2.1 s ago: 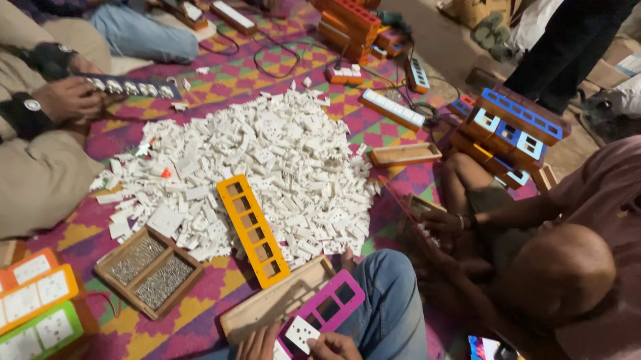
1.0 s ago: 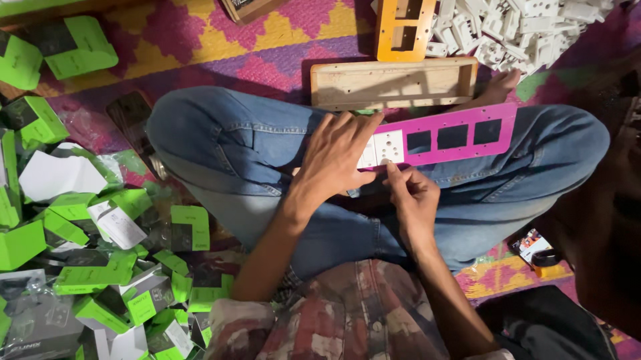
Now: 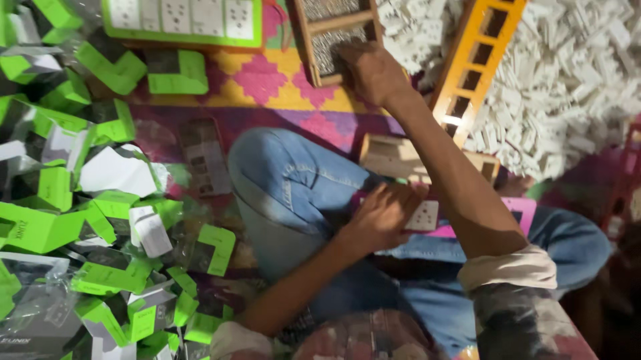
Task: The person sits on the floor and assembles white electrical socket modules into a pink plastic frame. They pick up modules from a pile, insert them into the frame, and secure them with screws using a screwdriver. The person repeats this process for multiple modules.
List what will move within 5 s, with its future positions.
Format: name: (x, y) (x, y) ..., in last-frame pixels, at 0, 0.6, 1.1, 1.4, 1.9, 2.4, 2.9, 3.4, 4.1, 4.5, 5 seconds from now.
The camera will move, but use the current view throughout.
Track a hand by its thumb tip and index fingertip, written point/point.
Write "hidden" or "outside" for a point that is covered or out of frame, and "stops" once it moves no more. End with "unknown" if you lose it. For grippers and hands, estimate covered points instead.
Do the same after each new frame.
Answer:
left hand: (412, 234)/(424, 188) (401, 236)/(417, 197) (403, 235)/(419, 196) (405, 235)/(418, 200) (408, 234)/(419, 191) (411, 236)/(425, 184) (412, 234)/(424, 184) (412, 234)/(424, 184) (412, 235)/(422, 191) (411, 235)/(421, 194) (415, 235)/(430, 195)
right hand: (346, 72)/(334, 49) (339, 51)/(337, 47) (327, 59)/(327, 54) (334, 57)/(329, 52) (359, 49)/(352, 51) (453, 197)/(456, 193) (440, 205)/(439, 200) (442, 212)/(438, 194) (442, 211)/(438, 200) (438, 202)/(439, 194) (448, 188)/(462, 176)

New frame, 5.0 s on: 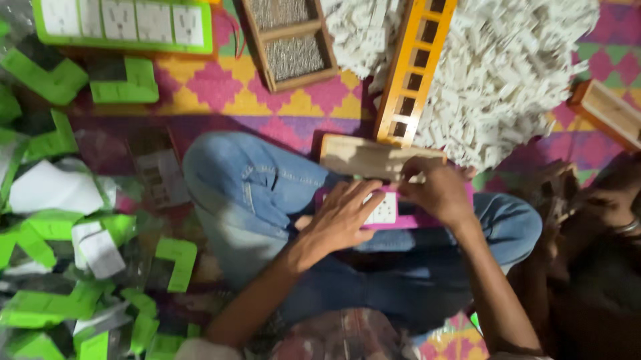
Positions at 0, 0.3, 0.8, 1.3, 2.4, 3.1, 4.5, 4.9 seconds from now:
pink plastic switchboard frame: (398, 206) (404, 191) (289, 99) (390, 138) (336, 123) (381, 158) (382, 163) (381, 164)
white socket module: (383, 208) (385, 196) (297, 129) (360, 177) (331, 153) (371, 181) stops
left hand: (371, 230)/(382, 192) (385, 220)/(381, 182) (277, 146)/(306, 126) (332, 198)/(352, 168) (305, 165)/(335, 154) (349, 178)/(377, 187) (353, 183)/(375, 191) (354, 183)/(374, 191)
right hand: (398, 184)/(409, 173) (490, 181)/(496, 186) (376, 148)/(381, 146) (279, 16)/(277, 7) (363, 84)/(369, 90) (395, 192)/(394, 189) stops

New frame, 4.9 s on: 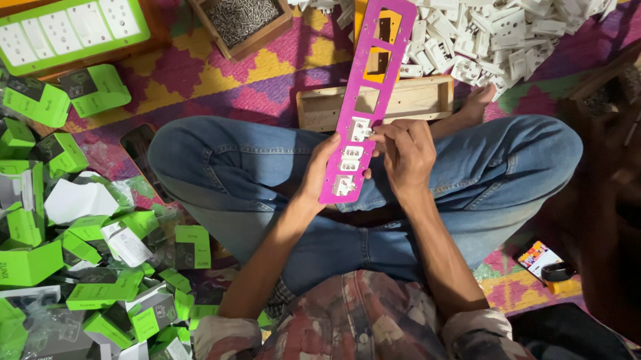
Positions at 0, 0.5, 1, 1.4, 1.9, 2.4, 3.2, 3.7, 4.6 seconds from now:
pink plastic switchboard frame: (367, 101) (366, 98) (351, 93) (345, 89) (342, 91) (343, 90) (344, 95) (359, 97) (358, 98)
white socket module: (361, 130) (359, 127) (346, 122) (341, 118) (339, 120) (341, 120) (341, 124) (352, 128) (351, 129)
left hand: (336, 132)/(368, 135) (330, 130)/(368, 134) (316, 126)/(355, 125) (312, 123)/(354, 121) (308, 123)/(351, 121) (309, 125)/(353, 123) (311, 128)/(350, 128) (323, 133)/(358, 138) (320, 132)/(355, 136)
right hand: (385, 135)/(382, 126) (374, 136)/(378, 125) (376, 136)/(366, 122) (361, 148)/(366, 126) (355, 152)/(363, 127) (357, 151)/(364, 118) (361, 144)/(362, 127) (369, 132)/(374, 127) (368, 137)/(371, 124)

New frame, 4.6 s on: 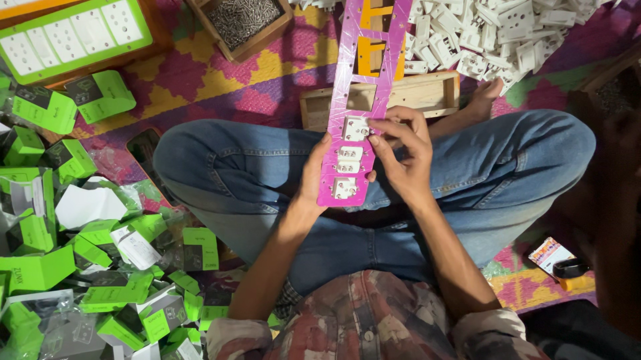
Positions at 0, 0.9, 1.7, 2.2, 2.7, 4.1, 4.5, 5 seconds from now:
right hand: (371, 137)/(374, 124) (365, 146)/(368, 127) (371, 139)/(376, 124) (369, 140)/(379, 125) (367, 138)/(379, 130) (361, 144)/(372, 129) stops

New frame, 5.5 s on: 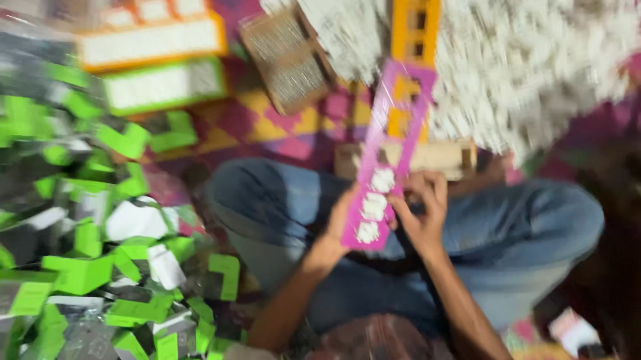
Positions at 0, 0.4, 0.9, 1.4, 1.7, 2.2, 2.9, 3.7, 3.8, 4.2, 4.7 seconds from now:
pink plastic switchboard frame: (390, 155) (393, 145) (396, 148) (412, 159) (424, 191) (414, 201) (422, 205) (423, 192) (424, 192) (425, 188) (423, 186)
white socket module: (382, 181) (386, 168) (388, 172) (397, 188) (402, 202) (400, 209) (409, 219) (411, 203) (411, 201) (412, 197) (411, 196)
left hand: (354, 181)/(386, 186) (361, 172)/(391, 182) (366, 174)/(396, 183) (398, 203)/(394, 178) (404, 228)/(393, 180) (397, 239)/(391, 189) (404, 241)/(402, 196) (409, 230)/(402, 178) (409, 227)/(401, 176) stops
right hand: (390, 197)/(403, 185) (394, 188)/(401, 171) (403, 182)/(409, 176) (440, 179)/(430, 175) (522, 216)/(508, 206) (317, 118)/(315, 112) (300, 70)/(301, 67) (429, 188)/(426, 185) (441, 203)/(435, 200) (437, 213)/(427, 207) (423, 208)/(420, 206)

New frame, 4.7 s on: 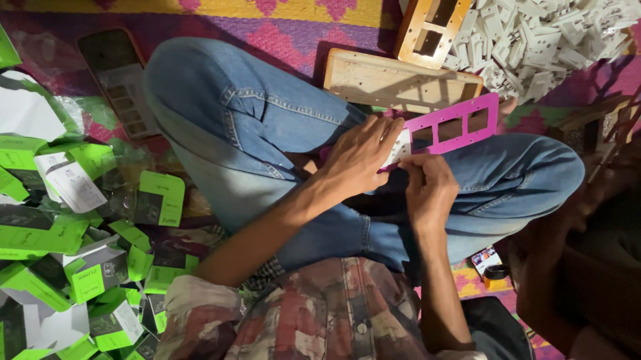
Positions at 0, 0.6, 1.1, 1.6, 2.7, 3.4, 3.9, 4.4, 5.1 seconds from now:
pink plastic switchboard frame: (417, 138) (419, 139) (388, 76) (401, 71) outside outside (350, 22) (430, 125) (434, 136)
white socket module: (400, 146) (401, 146) (375, 99) (388, 102) (214, 9) (237, 10) (337, 67) (410, 143) (403, 158)
left hand: (384, 174)/(398, 118) (383, 170)/(400, 118) (384, 122)/(375, 80) (372, 111)/(366, 116) (181, 39)/(194, 16) (199, 29)/outside (310, 79)/(320, 68) (394, 143)/(393, 142) (400, 149)/(401, 148)
right hand: (411, 162)/(410, 160) (400, 158)/(430, 148) (422, 156)/(432, 162) (405, 151)/(414, 154) unknown

